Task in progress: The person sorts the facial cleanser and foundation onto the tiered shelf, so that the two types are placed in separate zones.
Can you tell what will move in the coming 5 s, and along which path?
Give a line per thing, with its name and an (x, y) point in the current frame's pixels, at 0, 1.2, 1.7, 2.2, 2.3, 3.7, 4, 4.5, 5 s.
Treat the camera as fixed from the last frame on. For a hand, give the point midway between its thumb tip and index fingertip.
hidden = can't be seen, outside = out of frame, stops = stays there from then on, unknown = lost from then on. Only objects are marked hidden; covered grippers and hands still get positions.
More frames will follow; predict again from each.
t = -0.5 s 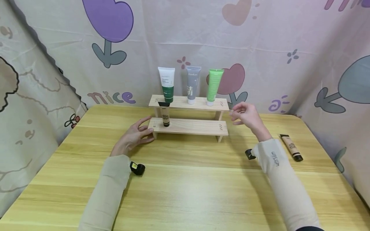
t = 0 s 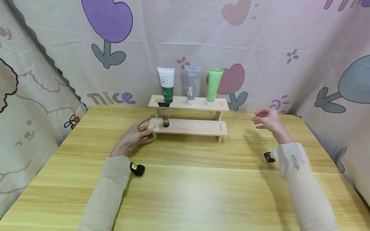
beige foundation tube with black cap: (292, 148) (292, 148) (289, 145) (286, 143) (286, 143) (256, 123) (250, 119) (239, 115) (225, 114)

